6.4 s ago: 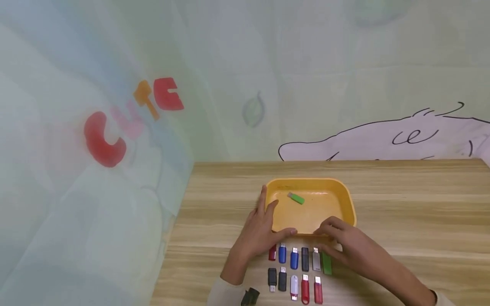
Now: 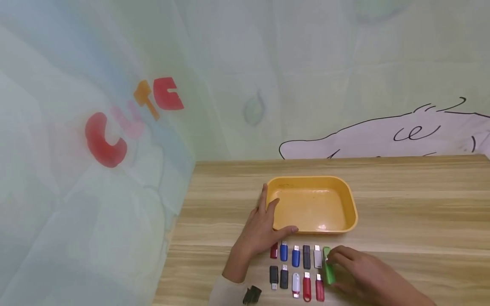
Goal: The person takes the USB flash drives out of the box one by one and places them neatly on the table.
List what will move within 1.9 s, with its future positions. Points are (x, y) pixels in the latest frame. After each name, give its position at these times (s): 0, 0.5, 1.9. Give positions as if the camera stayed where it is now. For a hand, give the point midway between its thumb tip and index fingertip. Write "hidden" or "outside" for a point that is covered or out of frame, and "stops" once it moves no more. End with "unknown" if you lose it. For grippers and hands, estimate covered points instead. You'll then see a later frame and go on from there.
green USB flash drive: (329, 272) (330, 286) (332, 288)
right hand: (317, 273) (316, 284) (317, 289)

